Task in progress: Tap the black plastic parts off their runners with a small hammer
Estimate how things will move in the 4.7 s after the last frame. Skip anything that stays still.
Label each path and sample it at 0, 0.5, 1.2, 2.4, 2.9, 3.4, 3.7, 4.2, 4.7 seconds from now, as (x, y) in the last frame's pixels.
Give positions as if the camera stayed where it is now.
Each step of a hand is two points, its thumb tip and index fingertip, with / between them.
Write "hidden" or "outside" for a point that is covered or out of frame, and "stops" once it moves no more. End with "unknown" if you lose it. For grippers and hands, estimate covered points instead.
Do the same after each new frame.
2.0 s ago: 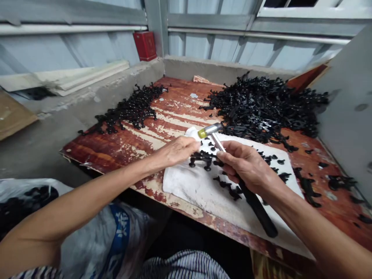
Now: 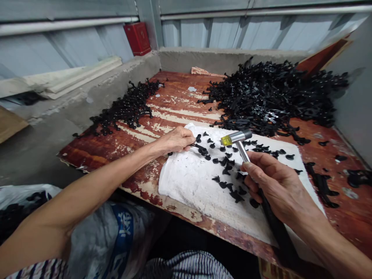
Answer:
small hammer with yellow tip and black handle: (261, 192) (261, 193) (246, 159) (237, 154) (233, 154) outside outside outside outside
black branched plastic runner: (321, 184) (321, 184) (321, 184) (321, 184) (321, 184) (321, 184) (321, 184) (358, 182) outside
right hand: (241, 162)/(243, 160) (241, 162)/(242, 161) (232, 151)/(221, 135) (227, 146)/(212, 128) (225, 148)/(211, 133) (371, 182)/(365, 166) outside outside outside

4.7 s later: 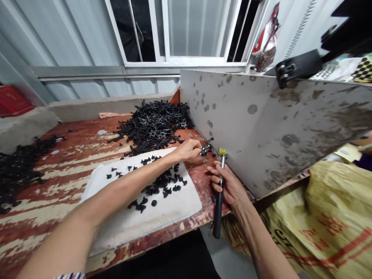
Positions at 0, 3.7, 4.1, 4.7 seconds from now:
small hammer with yellow tip and black handle: (220, 190) hidden (170, 198) (133, 186)
black branched plastic runner: (206, 149) (96, 190) (101, 188) (99, 190)
left hand: (198, 151)/(199, 155) (105, 189)/(93, 187) (102, 188)/(89, 183) (105, 188)/(93, 186)

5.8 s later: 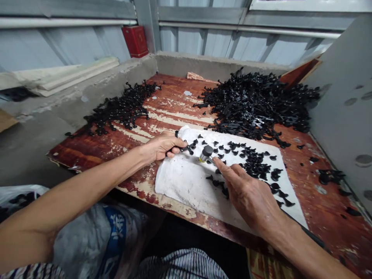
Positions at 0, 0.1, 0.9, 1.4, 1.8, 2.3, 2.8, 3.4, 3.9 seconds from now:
small hammer with yellow tip and black handle: (247, 190) (247, 195) (277, 216) (275, 216) (276, 217) (256, 199) (244, 189) (267, 196) (255, 192)
black branched plastic runner: (184, 147) (184, 148) (193, 153) stops
left hand: (186, 147)/(183, 144) (187, 146)/(185, 144) (195, 151)/(190, 148) stops
right hand: (233, 177)/(215, 160) (232, 182)/(213, 164) (261, 199)/(251, 176) (260, 200)/(250, 177) (261, 200)/(250, 176) (241, 181)/(224, 158) (237, 180)/(217, 161) (246, 175)/(233, 149) (235, 176)/(220, 155)

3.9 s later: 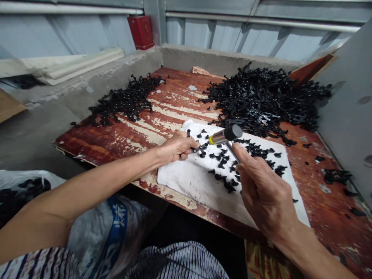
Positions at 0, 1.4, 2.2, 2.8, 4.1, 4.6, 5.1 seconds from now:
small hammer with yellow tip and black handle: (256, 184) (289, 211) (269, 187) (258, 182) (256, 198) (247, 200) (244, 206)
black branched plastic runner: (195, 147) (201, 162) (201, 163) (201, 163) (214, 162) (212, 154) (215, 159)
left hand: (197, 145)/(193, 141) (210, 154)/(197, 156) (206, 153)/(202, 156) (207, 154)/(201, 158) (210, 158)/(212, 157) (214, 160)/(210, 139) (221, 152)/(208, 159)
right hand: (237, 168)/(223, 147) (277, 193)/(267, 170) (259, 180)/(245, 155) (250, 173)/(232, 150) (241, 166)/(235, 161) (233, 164)/(230, 168) (229, 167)/(230, 172)

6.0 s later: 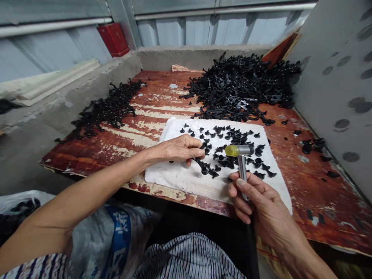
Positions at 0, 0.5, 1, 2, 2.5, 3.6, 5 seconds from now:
small hammer with yellow tip and black handle: (247, 211) (248, 210) (248, 212) (253, 207) (238, 183) (243, 182) (313, 181)
black branched plastic runner: (195, 160) (190, 163) (190, 165) (189, 165) (188, 166) (188, 165) hidden
left hand: (207, 154)/(197, 160) (201, 157)/(188, 165) (199, 159)/(185, 165) (198, 160)/(184, 162) (195, 161)/(183, 170) (192, 160)/(182, 166) (228, 103)/(228, 102)
right hand: (236, 179)/(232, 178) (240, 181)/(236, 180) (238, 181)/(235, 180) (237, 184)/(230, 164) (234, 178)/(211, 154) (234, 174)/(214, 151) (303, 157)/(294, 154)

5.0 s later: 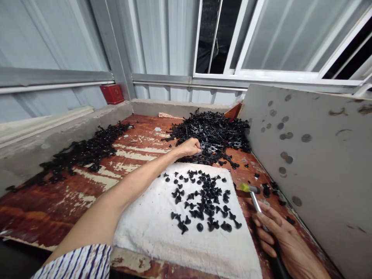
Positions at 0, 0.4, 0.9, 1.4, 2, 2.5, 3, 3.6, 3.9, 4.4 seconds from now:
small hammer with yellow tip and black handle: (269, 236) (293, 265) outside outside outside outside (188, 271) (184, 254) (187, 239) (186, 237)
black branched plastic runner: (202, 149) (248, 201) (256, 221) (204, 230) (170, 229) (149, 228) (131, 230) (139, 224) (142, 209) (153, 202)
left hand: (199, 152)/(199, 151) (255, 207)/(248, 200) (256, 225)/(253, 218) (207, 210)/(207, 235) (180, 211)/(177, 219) (169, 215)/(164, 218) (148, 219)/(156, 223) (153, 213)/(153, 216) (154, 197)/(152, 199) (163, 194)/(165, 196)
right hand: (254, 210)/(253, 204) (286, 220)/(269, 209) (280, 230)/(276, 230) (223, 242)/(229, 245) (184, 240)/(191, 241) (185, 243)/(188, 245) (171, 228)/(181, 228) (166, 219)/(178, 218) (167, 208)/(179, 206) (171, 203)/(182, 203)

